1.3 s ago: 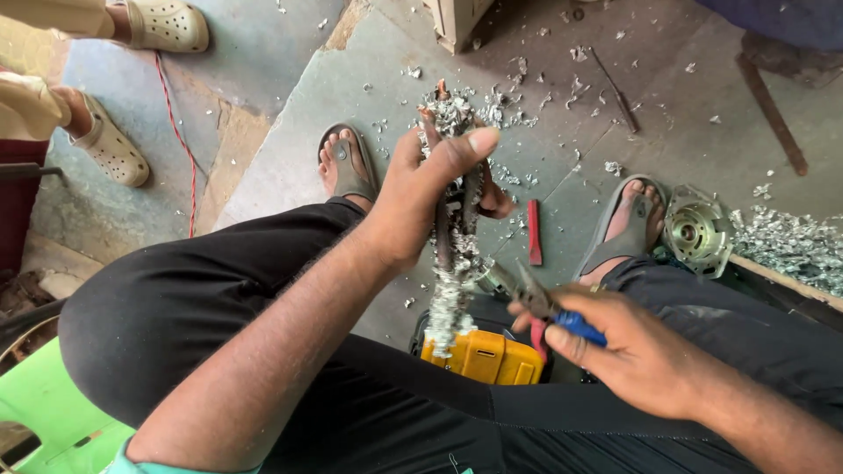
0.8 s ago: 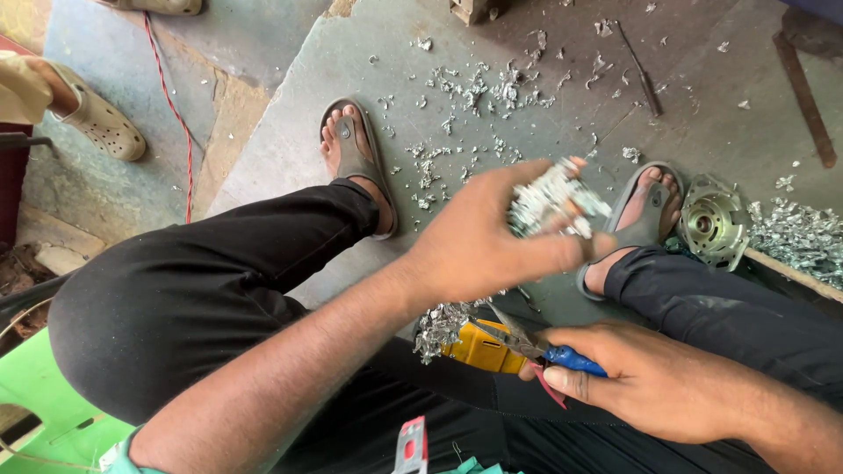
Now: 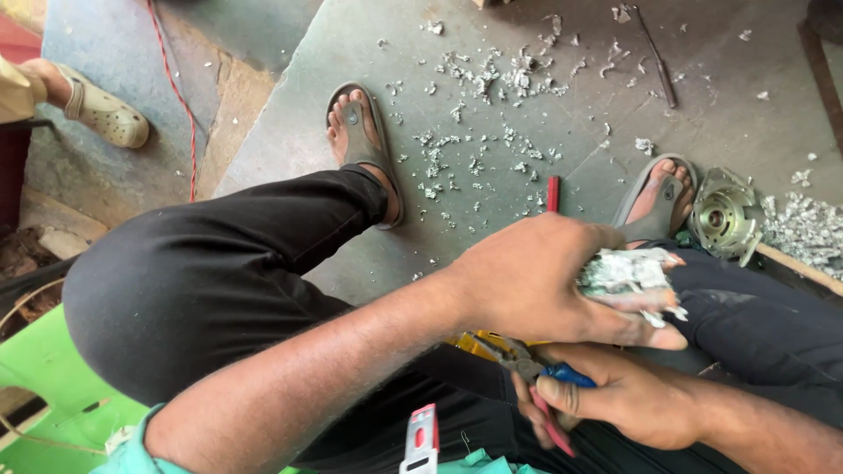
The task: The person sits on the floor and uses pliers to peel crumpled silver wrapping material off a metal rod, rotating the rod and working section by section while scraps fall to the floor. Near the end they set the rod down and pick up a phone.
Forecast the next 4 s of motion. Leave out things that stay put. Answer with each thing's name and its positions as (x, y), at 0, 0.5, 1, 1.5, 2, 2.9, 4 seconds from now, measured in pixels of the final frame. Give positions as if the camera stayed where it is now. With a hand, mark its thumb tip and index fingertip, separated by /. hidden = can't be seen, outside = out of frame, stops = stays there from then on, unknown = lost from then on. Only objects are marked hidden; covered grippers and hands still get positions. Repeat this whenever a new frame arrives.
metal rod with crumpled silver wrapping: (613, 280) (504, 157) (332, 93) (492, 142) (519, 183) hidden hidden
pliers with blue and red handles: (533, 373) (572, 275) (567, 281) (601, 236) (609, 231) hidden (684, 293)
black smartphone in brown case: hidden hidden hidden hidden hidden outside (808, 76)
left hand: (646, 338)/(643, 277) (565, 43)/(535, 46) outside (559, 151)/(503, 87) (579, 178)/(540, 103) unknown
right hand: (540, 389)/(531, 401) (557, 301)/(562, 303) (593, 309)/(596, 283) (623, 277)/(610, 238) (649, 246)/(645, 226) outside outside

